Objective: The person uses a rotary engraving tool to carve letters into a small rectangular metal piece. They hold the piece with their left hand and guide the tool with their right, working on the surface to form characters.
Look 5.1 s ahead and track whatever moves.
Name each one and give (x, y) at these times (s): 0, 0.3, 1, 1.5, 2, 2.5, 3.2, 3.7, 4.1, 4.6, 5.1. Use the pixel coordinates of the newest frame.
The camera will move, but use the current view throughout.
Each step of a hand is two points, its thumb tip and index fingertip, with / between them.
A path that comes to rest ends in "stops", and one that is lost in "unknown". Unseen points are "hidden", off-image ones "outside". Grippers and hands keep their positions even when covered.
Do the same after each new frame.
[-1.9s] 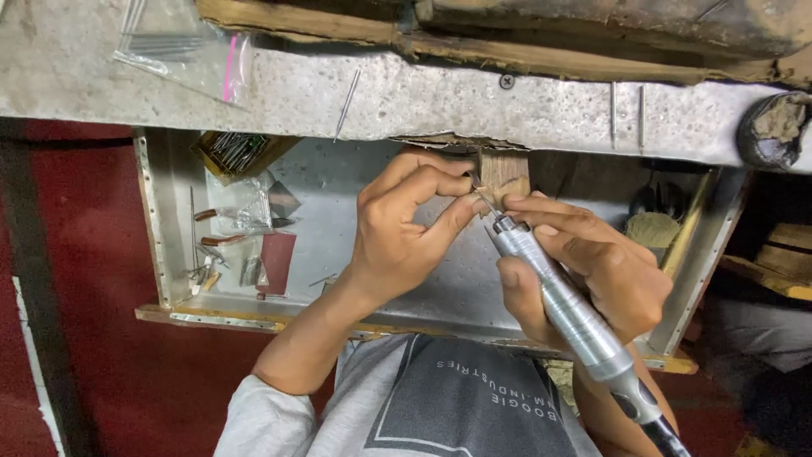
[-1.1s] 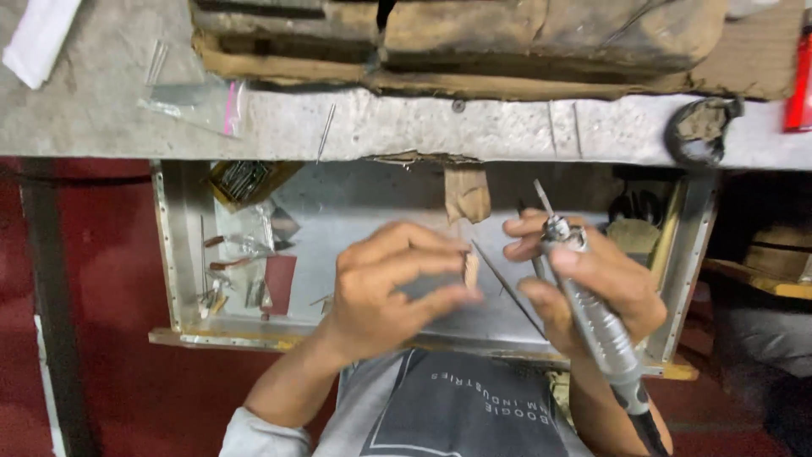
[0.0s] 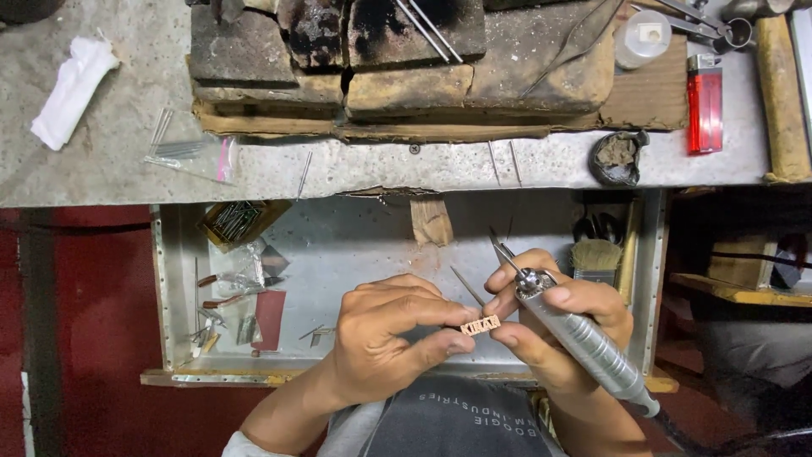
left hand: (473, 345)/(469, 314) (474, 346)/(470, 317) (472, 341)/(471, 313) (469, 333)/(472, 310) (468, 331)/(472, 306) (471, 333)/(469, 309) (482, 355)/(468, 317) (473, 343)/(467, 313) (466, 329)/(468, 306) (467, 325)/(469, 300) (473, 342)/(469, 311)

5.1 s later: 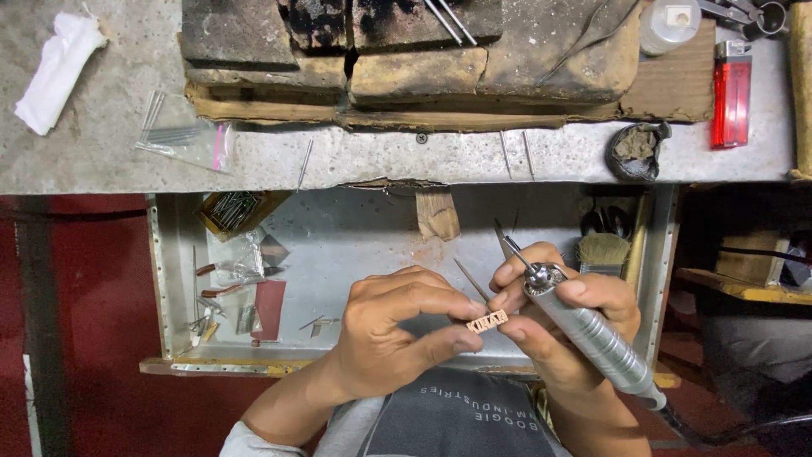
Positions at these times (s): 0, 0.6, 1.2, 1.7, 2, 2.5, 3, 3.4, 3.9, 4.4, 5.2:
silver rotary engraving tool: (594, 335) (580, 326) (535, 316) (490, 306) (495, 311) (499, 316) (496, 311) (494, 304) (504, 305) (514, 311) (524, 318)
small rectangular copper-colored lettered piece: (487, 321) (483, 319) (427, 249) (417, 226) (417, 227) (416, 228) (416, 227) (407, 231) (425, 273) (432, 287) (436, 297)
left hand: (481, 343)/(477, 310) (481, 348)/(473, 310) (430, 262)/(422, 243) (424, 238)/(411, 220) (423, 238)/(408, 222) (422, 238)/(407, 222) (421, 236)/(408, 222) (411, 241)/(397, 227) (420, 275)/(416, 250) (432, 304)/(421, 258) (439, 321)/(420, 271)
right hand: (512, 328)/(566, 294) (504, 317)/(553, 285) (513, 330)/(499, 262) (447, 283)/(469, 258) (452, 297)/(464, 250) (455, 304)/(462, 253) (447, 286)/(465, 260) (457, 292)/(478, 248) (444, 290)/(474, 259) (454, 297)/(494, 272) (464, 309)/(497, 279)

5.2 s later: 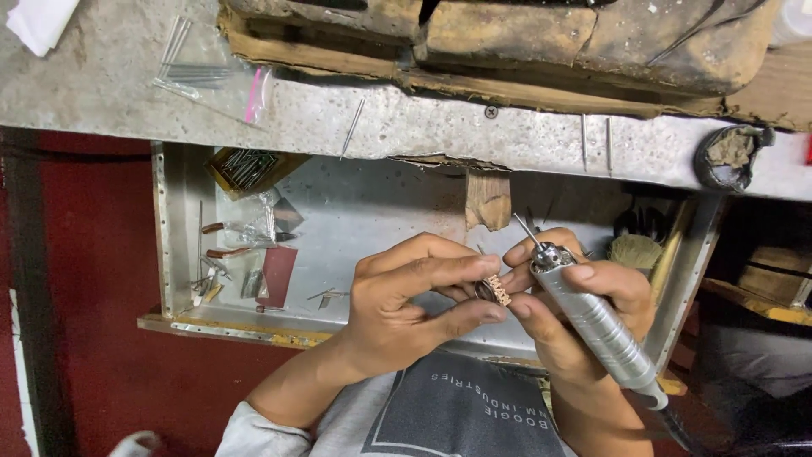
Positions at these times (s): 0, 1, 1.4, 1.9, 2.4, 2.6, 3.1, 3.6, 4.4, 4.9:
silver rotary engraving tool: (595, 324) (565, 304) (559, 295) (556, 295) (551, 298) (542, 312) (539, 309) stops
small rectangular copper-colored lettered piece: (496, 289) (455, 201) (458, 206) (460, 209) stops
left hand: (497, 316)/(487, 261) (463, 214)/(449, 178) (461, 211)/(454, 184) (462, 210)/(462, 187) (459, 209)/(462, 189) stops
right hand: (520, 304)/(572, 278) (523, 275)/(539, 259) (513, 263)/(526, 251) (509, 266)/(526, 248) (499, 270)/(525, 249) (487, 278)/(504, 244) (483, 279)/(509, 248) (480, 285)/(499, 248) (482, 278)/(509, 254) (481, 274)/(509, 257)

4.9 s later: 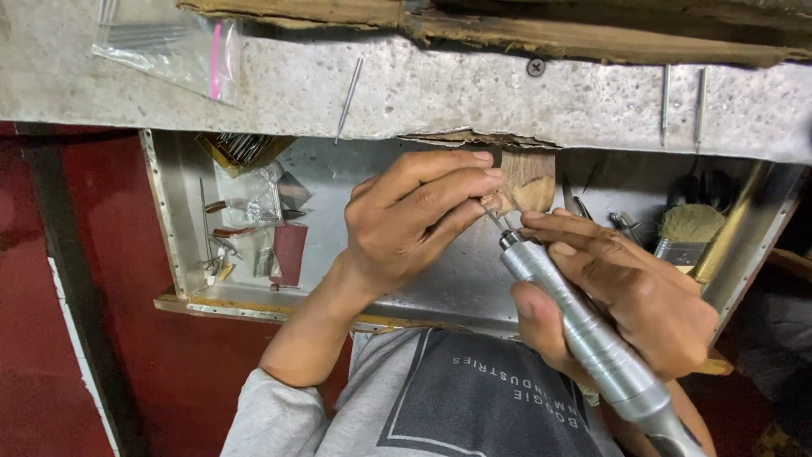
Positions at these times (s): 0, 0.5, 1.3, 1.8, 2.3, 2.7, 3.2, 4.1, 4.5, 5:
silver rotary engraving tool: (582, 330) (586, 330) (592, 326) (581, 333) (589, 326) (603, 317) (604, 316) (572, 337) stops
right hand: (515, 281)/(550, 256) (509, 279)/(538, 257) (532, 282)/(567, 256) (521, 290)/(557, 258) (529, 283)/(562, 260) (539, 279)/(567, 250) (539, 280)/(569, 248) (506, 299)/(550, 267) (507, 293)/(550, 265) (510, 299)/(551, 254)

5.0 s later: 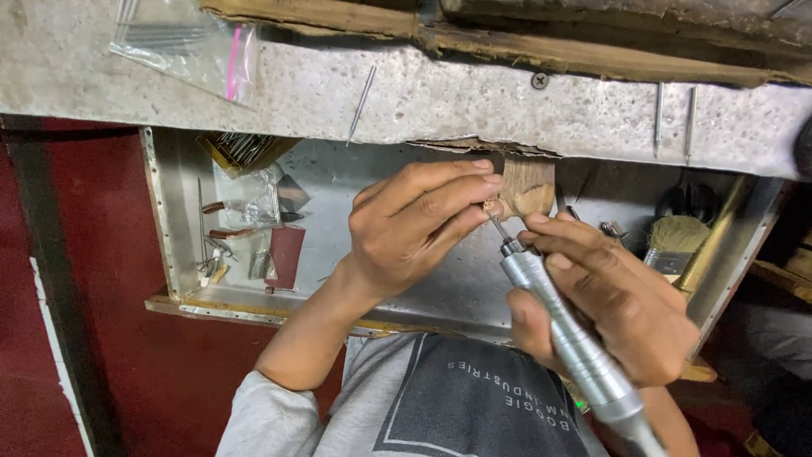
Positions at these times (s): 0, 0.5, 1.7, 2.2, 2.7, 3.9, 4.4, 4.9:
silver rotary engraving tool: (571, 335) (583, 330) (575, 335) (599, 329) (605, 321) (609, 314) (601, 325) (599, 326)
right hand: (512, 301)/(550, 258) (521, 282)/(547, 264) (514, 299)/(552, 262) (533, 283)/(566, 263) (547, 285)/(580, 271) (542, 277)/(572, 260) (534, 277)/(569, 269) (533, 273)/(567, 263)

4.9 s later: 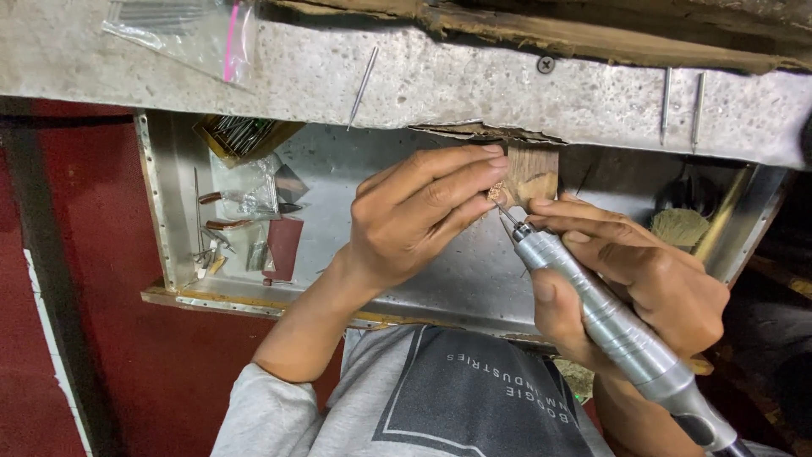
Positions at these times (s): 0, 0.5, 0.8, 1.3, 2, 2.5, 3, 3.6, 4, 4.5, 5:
silver rotary engraving tool: (604, 315) (587, 328) (585, 326) (570, 332) (573, 330) (559, 334) (568, 332) (602, 318) (594, 329) (607, 313) (619, 311)
right hand: (537, 262)/(571, 252) (533, 289)/(545, 227) (519, 288)/(548, 234) (502, 272)/(536, 252) (508, 275)/(539, 262) (494, 281)/(532, 267) (510, 287)/(549, 269) (550, 279)/(580, 284) (533, 285)/(569, 257) (547, 275)/(583, 258) (559, 273)/(582, 252)

